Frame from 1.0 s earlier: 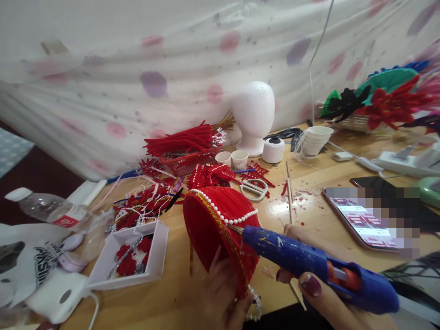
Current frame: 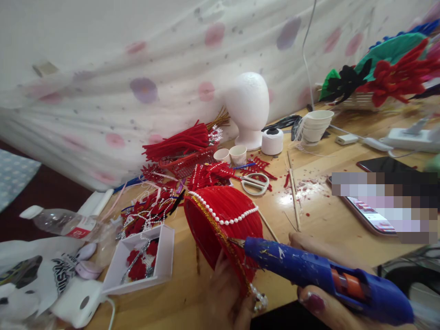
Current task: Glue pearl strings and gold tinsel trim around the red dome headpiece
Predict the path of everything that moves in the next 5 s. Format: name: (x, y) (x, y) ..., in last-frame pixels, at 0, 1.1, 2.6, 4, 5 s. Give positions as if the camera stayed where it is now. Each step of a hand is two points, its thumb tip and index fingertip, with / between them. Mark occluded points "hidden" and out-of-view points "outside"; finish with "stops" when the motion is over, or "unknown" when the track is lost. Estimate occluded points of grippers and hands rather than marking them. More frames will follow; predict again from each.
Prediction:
blue hot glue gun: (323, 275) (335, 292) (337, 315) (327, 307) (335, 203)
left hand: (252, 292)/(256, 268) (250, 290)/(252, 274) (248, 287)/(253, 287) (247, 288)/(247, 292) (240, 289)/(242, 287)
right hand: (282, 277)/(289, 289) (294, 305)/(307, 315) (310, 328)/outside (303, 315)/(324, 329) (322, 201)/(324, 207)

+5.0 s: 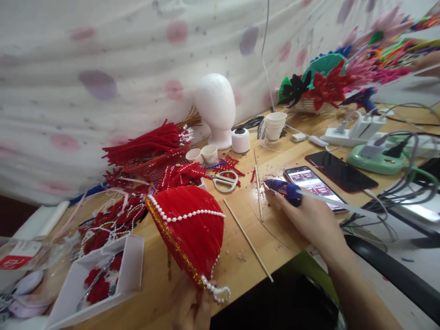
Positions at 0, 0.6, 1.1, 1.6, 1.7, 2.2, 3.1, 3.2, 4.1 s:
red dome headpiece with pearl and gold trim: (188, 230) (188, 228) (190, 227) (183, 228) (181, 229) (176, 230) (188, 226) stops
left hand: (207, 284)/(212, 281) (208, 282)/(209, 268) (212, 282)/(214, 254) (209, 282)/(214, 253) (208, 284)/(208, 252) (202, 283)/(207, 256) (201, 280)/(212, 250) (202, 278)/(212, 250) (202, 276)/(209, 252)
right hand: (276, 191)/(280, 196) (218, 219)/(209, 222) (221, 253)/(202, 260) (206, 287)/(183, 275) (207, 282)/(189, 266) (205, 281)/(183, 273) (207, 276)/(180, 274) (208, 276)/(181, 277) (211, 269)/(186, 268)

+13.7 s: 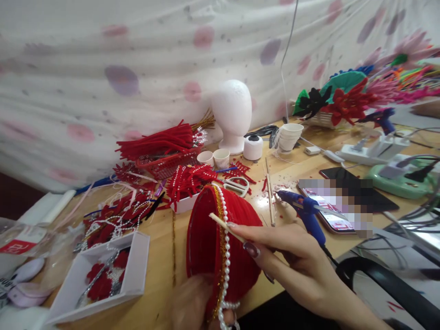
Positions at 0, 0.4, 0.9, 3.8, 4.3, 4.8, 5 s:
red dome headpiece with pearl and gold trim: (224, 244) (224, 238) (216, 227) (204, 232) (205, 232) (206, 227) (213, 232)
wooden stick: (236, 235) (235, 242) (270, 246) (267, 280) (266, 263) (278, 241) (264, 254)
left hand: (223, 315)/(221, 287) (218, 308)/(219, 281) (221, 267)/(216, 257) unknown
right hand: (254, 249)/(229, 228) (252, 255)/(227, 238) (243, 254)/(243, 236) (233, 268)/(246, 247) (232, 266)/(242, 244) (272, 254)/(256, 253) (263, 260)/(247, 254)

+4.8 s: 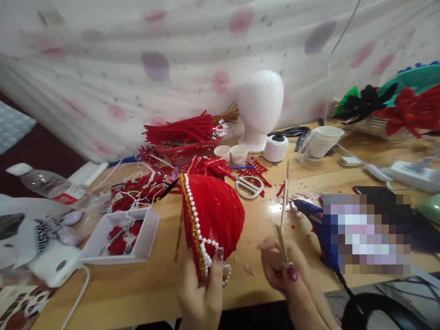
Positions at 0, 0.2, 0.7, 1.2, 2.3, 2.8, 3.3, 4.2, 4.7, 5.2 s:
red dome headpiece with pearl and gold trim: (212, 218) (217, 225) (209, 222) (210, 222) (217, 221) (218, 223) (222, 224) (218, 230) (223, 228) (225, 228)
wooden stick: (283, 249) (265, 259) (230, 232) (228, 230) (233, 233) (240, 230) (241, 219) (234, 226) (237, 233) (238, 234)
left hand: (216, 250)/(205, 243) (205, 254)/(194, 245) (196, 259)/(194, 249) (198, 257)/(188, 242) (187, 234)/(199, 247) (185, 231)/(194, 255) (193, 228)/(201, 254) (167, 231)/(184, 250) (179, 240)/(194, 238) (189, 235)/(203, 242)
right hand: (274, 261)/(257, 255) (263, 264)/(247, 254) (259, 244)/(228, 227) (255, 240)/(225, 226) (258, 244)/(233, 230) (259, 244)/(239, 226) (235, 238)/(230, 208) (231, 242)/(223, 215) (258, 246)/(235, 230) (259, 245)/(236, 230)

